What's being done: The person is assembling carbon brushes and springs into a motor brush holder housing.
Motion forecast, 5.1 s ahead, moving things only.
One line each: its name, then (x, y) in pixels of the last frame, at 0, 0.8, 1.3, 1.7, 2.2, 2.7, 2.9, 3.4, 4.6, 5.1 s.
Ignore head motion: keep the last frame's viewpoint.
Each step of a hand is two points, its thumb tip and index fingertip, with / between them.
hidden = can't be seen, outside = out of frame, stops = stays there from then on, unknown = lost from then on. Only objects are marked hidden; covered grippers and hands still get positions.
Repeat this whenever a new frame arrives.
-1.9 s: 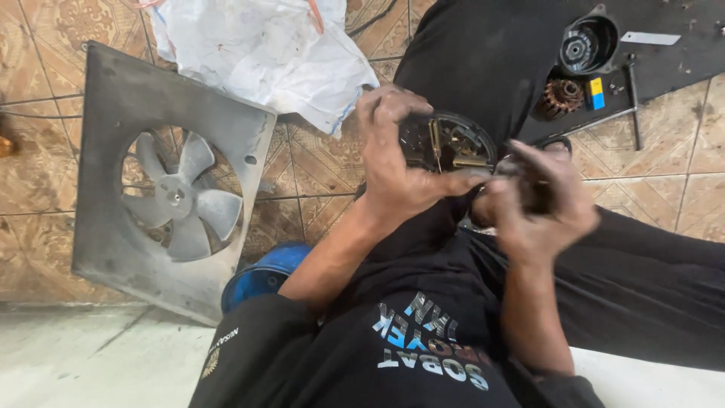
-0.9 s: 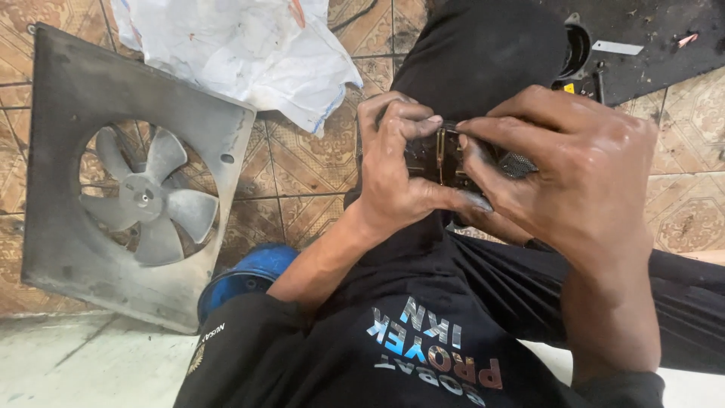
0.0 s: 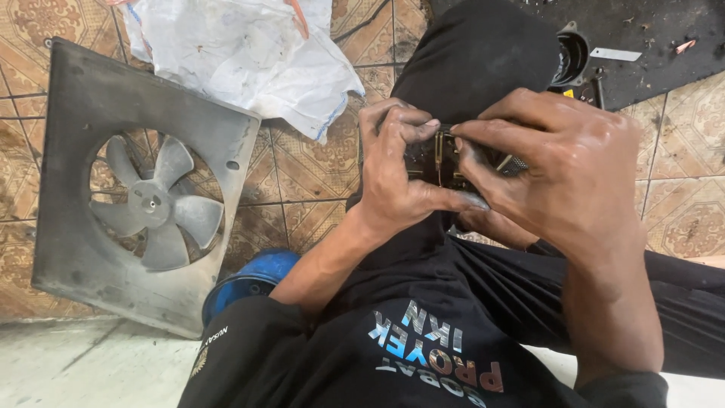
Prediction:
round black brush holder housing: (444, 159) (448, 160) (448, 159) (454, 158) (454, 155) (454, 154) (455, 154) (456, 156) (481, 181) (475, 183)
left hand: (483, 207)/(437, 127) (479, 206)/(437, 127) (492, 205)/(436, 130) (453, 164)/(440, 137) (457, 163)/(437, 142) (456, 164)/(439, 144) (457, 169)/(440, 147) (456, 168)/(442, 144) (457, 178)/(449, 177) (448, 171)/(445, 176)
right hand: (468, 136)/(465, 127) (473, 140)/(465, 126) (480, 135)/(475, 128) (485, 161)/(475, 138) (481, 165)/(469, 140) (474, 166)/(466, 144) (477, 172)/(465, 142) (480, 174)/(464, 147) (496, 189)/(538, 174) (489, 197)/(528, 187)

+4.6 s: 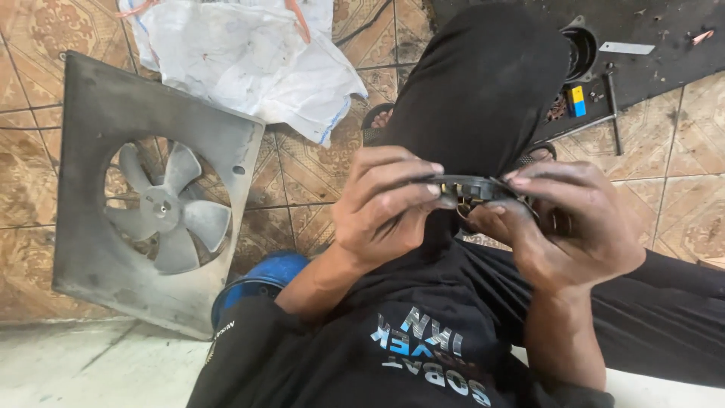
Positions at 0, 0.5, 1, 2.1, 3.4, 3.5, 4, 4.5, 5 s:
round black brush holder housing: (471, 189) (467, 192) (466, 196) (431, 228) (433, 230) (432, 229) (429, 225) (426, 237) (428, 244)
left hand: (448, 187)/(436, 187) (439, 180)/(434, 186) (444, 187)/(432, 189) (455, 235)/(440, 197) (467, 241)/(462, 216) (465, 236)/(458, 210) (456, 227)/(430, 198) (450, 236)/(422, 215) (455, 246)/(429, 226)
right hand: (488, 196)/(528, 183) (483, 204)/(519, 195) (481, 199)/(521, 198) (510, 257)/(523, 223) (485, 255)/(529, 245) (481, 252)/(528, 241) (481, 233)/(503, 224) (459, 240)/(479, 231) (462, 244)/(480, 242)

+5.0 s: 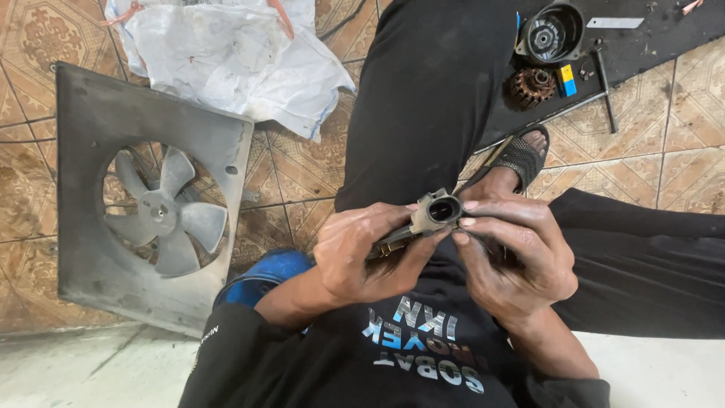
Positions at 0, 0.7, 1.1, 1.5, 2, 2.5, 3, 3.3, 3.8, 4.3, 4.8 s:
round black brush holder housing: (415, 229) (421, 225) (420, 226) (428, 210) (478, 67) outside (502, 34) (502, 33) (516, 26) (513, 30) (502, 41)
carbon brush with copper lead: hidden hidden hidden hidden hidden hidden (511, 32) (523, 27) (526, 22) (522, 28) (525, 22)
left hand: (441, 229)/(410, 210) (445, 225)/(414, 206) (444, 226)/(413, 207) (450, 210)/(421, 185) (477, 65)/outside outside (518, 10)/outside (519, 16)/outside (519, 39)/(522, 6) (510, 30)/(501, 25) (492, 4)/(494, 6)
right hand: (451, 228)/(468, 223) (458, 225)/(482, 218) (458, 225)/(476, 219) (473, 214)/(494, 205) (498, 101)/(502, 105) (477, 99)/(483, 101) (544, 59)/(535, 42) (533, 62)/(537, 42) (547, 59)/(553, 40) (544, 62)/(552, 42) (537, 65)/(548, 45)

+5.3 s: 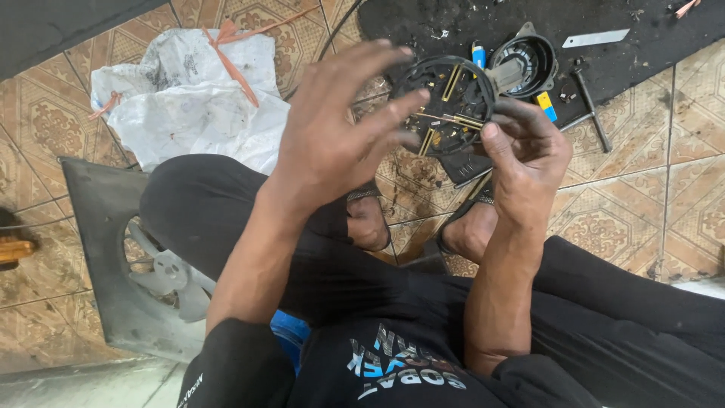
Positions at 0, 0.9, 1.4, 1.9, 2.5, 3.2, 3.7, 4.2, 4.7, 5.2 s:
round black brush holder housing: (443, 105) (435, 109) (435, 109) (443, 103) (431, 97) (444, 146) (440, 146) (439, 146) (440, 145) (445, 142)
carbon brush with copper lead: (442, 117) (435, 119) (434, 119) (444, 111) (433, 114) (439, 144) (443, 162) (443, 163) (442, 160) (436, 159)
left hand: (417, 133)/(429, 94) (411, 93)/(389, 102) (414, 108)/(399, 105) (420, 101)/(386, 99) (408, 96)/(402, 33) (436, 126)/(455, 83) (434, 123)/(454, 87) (434, 120)/(452, 84) stops
right hand: (487, 131)/(502, 102) (478, 132)/(491, 105) (477, 133)/(489, 105) (487, 130)/(499, 104) (473, 157)/(490, 127) (445, 146)/(464, 136) (449, 163)/(454, 159) (454, 163)/(468, 143) (450, 162)/(468, 142) (439, 169)/(443, 159)

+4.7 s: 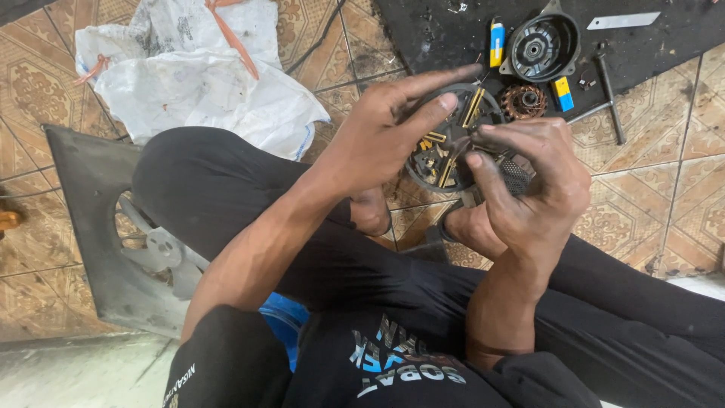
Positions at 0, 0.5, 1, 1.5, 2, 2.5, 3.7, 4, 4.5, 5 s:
round black brush holder housing: (455, 138) (461, 135) (465, 127) (465, 123) (466, 121) (467, 127) (495, 124) (504, 119) stops
carbon brush with copper lead: (457, 154) (451, 153) (455, 150) (461, 143) (463, 140) hidden (474, 157) (479, 158) (482, 146) (479, 145)
left hand: (450, 108)/(474, 69) (455, 108)/(478, 69) (451, 109)/(462, 51) (442, 98)/(441, 54) (443, 95)/(433, 71) (462, 146)/(452, 55) (462, 147)/(454, 54) (462, 157)/(461, 60) (459, 157)/(460, 60) (457, 150)/(457, 58)
right hand: (466, 156)/(487, 135) (453, 163)/(459, 153) (457, 156)/(483, 124) (461, 160)/(491, 127) (465, 172)/(480, 139) (461, 172)/(513, 126) (484, 151)/(540, 117) (485, 147)/(553, 114) (501, 147)/(543, 111) (493, 144)/(550, 112)

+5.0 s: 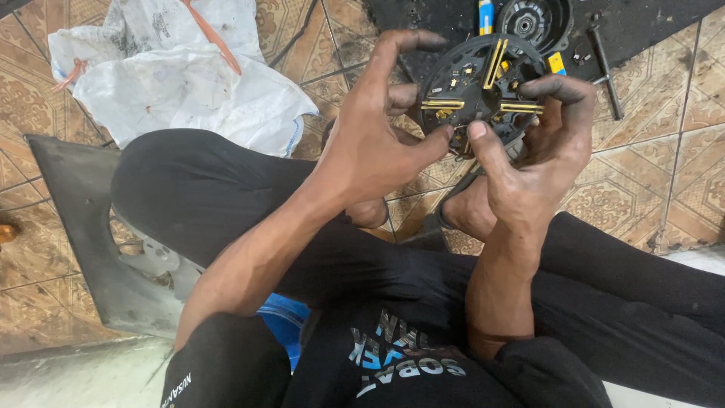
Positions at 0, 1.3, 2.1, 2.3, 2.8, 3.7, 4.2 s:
round black brush holder housing: (484, 96) (499, 82) (498, 82) (498, 81) (496, 80) stops
carbon brush with copper lead: (462, 129) (468, 111) (467, 110) (465, 107) stops
left hand: (441, 136)/(433, 37) (453, 134)/(453, 125) (450, 138)/(453, 120) (453, 130)/(453, 106) (446, 122)/(451, 106) (449, 109)/(439, 104) (452, 108)/(441, 103)
right hand: (478, 126)/(533, 89) (485, 105)/(545, 82) (483, 105)/(541, 83) (478, 105)/(538, 86) (478, 108)/(540, 87) (469, 113)/(529, 93) (471, 110)/(531, 93)

